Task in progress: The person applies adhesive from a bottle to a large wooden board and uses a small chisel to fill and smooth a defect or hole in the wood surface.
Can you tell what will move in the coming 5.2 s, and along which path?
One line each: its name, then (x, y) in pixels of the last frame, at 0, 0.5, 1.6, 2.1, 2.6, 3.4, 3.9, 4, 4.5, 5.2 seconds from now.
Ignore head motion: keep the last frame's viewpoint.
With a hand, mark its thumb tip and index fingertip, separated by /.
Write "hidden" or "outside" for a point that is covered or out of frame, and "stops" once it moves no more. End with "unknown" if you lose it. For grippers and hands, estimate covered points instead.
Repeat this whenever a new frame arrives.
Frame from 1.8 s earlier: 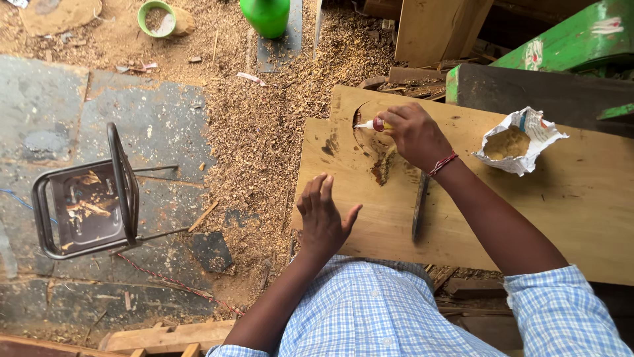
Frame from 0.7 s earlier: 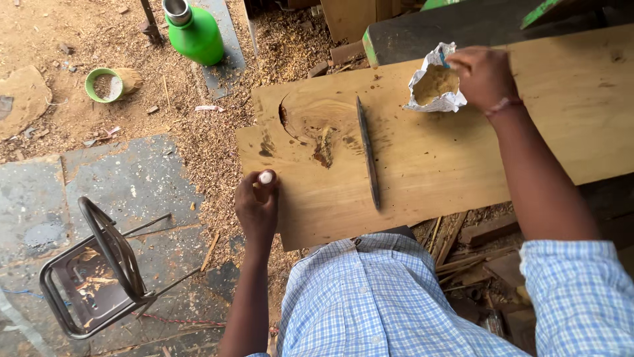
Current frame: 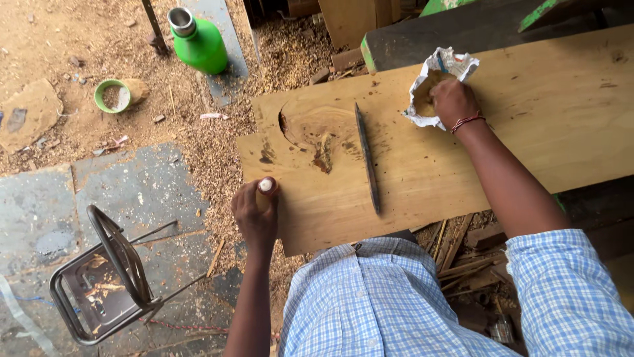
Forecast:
right hand: (435, 93)/(432, 93) (399, 79)/(397, 70) (287, 111)/(288, 111) (292, 118)/(290, 117) (291, 115)/(288, 112) (429, 101)/(429, 88) (433, 77)/(433, 74) (409, 87)/(408, 81) (296, 115)/(295, 113) (295, 114)/(295, 113)

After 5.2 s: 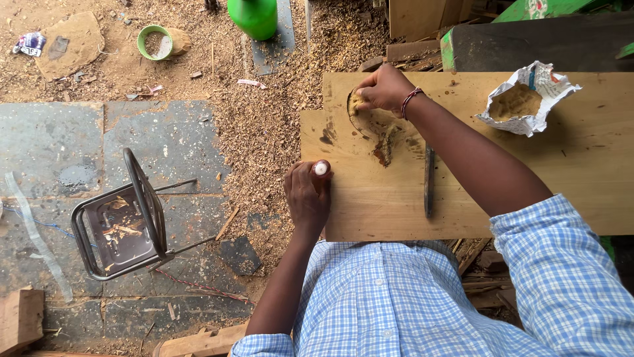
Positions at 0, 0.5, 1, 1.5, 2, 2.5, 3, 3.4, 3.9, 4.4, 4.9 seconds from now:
flat dark metal chisel: (429, 167) (429, 167) (429, 167) (429, 167) (413, 155) (364, 147) (357, 145) (361, 145) (357, 150) (358, 151) (359, 155)
right hand: (357, 94)/(356, 94) (358, 98)/(352, 92) (374, 100)/(367, 93) (425, 125)/(440, 111) (407, 136)/(419, 104) (360, 123)/(372, 94) (352, 124)/(363, 94) (358, 122)/(370, 93) (354, 128)/(364, 100) (355, 131)/(365, 102) (356, 133)/(367, 105)

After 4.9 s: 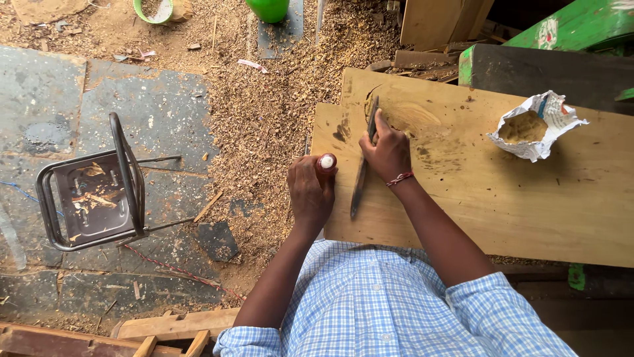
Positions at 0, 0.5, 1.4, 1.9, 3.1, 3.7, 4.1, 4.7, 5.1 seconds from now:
flat dark metal chisel: (365, 158) (361, 154) (385, 157) (365, 152) (369, 152) (371, 161) (365, 165) (362, 158) (360, 157)
right hand: (365, 135)/(381, 109) (361, 130)/(378, 104) (384, 132)/(400, 106) (363, 125)/(378, 97) (372, 126)/(384, 102) (369, 139)/(381, 114) (364, 142)/(376, 117) (363, 133)/(376, 107) (359, 135)/(371, 109)

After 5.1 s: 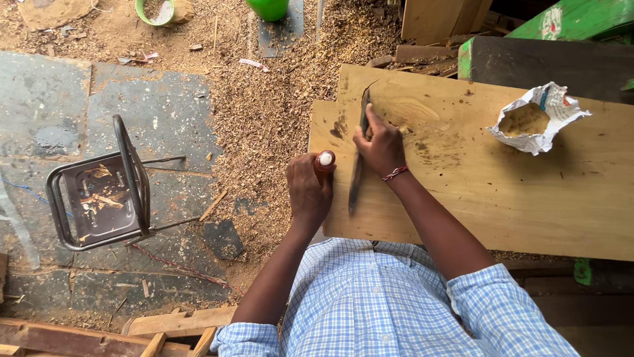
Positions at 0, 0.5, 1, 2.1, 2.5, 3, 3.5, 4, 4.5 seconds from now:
flat dark metal chisel: (359, 152) (412, 133) (401, 132) (393, 125) (429, 133) (454, 155) stops
right hand: (357, 130)/(368, 103) (418, 108)/(412, 94) (397, 144)/(389, 121) (392, 136)/(385, 114) (422, 139)/(429, 123) (528, 114)/(525, 102) (513, 116)/(510, 113) (432, 86)/(430, 82) (370, 84)/(370, 83)

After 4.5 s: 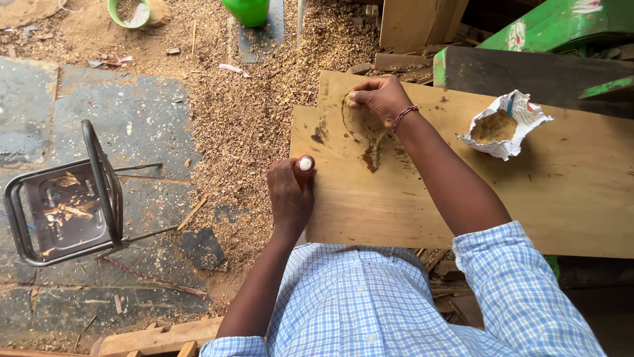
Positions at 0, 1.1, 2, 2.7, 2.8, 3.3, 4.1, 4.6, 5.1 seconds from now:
right hand: (351, 94)/(352, 93) (359, 107)/(361, 87) (326, 133)/(344, 97) (318, 134)/(347, 95) (318, 134)/(350, 97) (322, 136)/(341, 103) (317, 134)/(333, 100) (345, 110)/(352, 79) (349, 124)/(344, 94)

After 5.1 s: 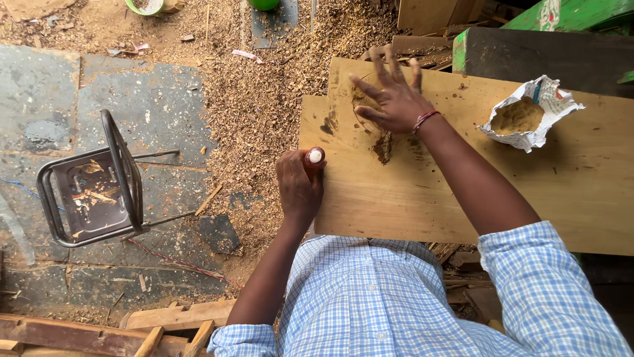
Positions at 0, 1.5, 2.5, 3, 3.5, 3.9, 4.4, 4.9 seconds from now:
right hand: (357, 111)/(353, 79) (335, 131)/(361, 83) (511, 122)/(517, 111) (495, 98)/(494, 95) (357, 91)/(357, 89) (360, 80)/(357, 79) (373, 86)/(367, 66) (333, 125)/(349, 90)

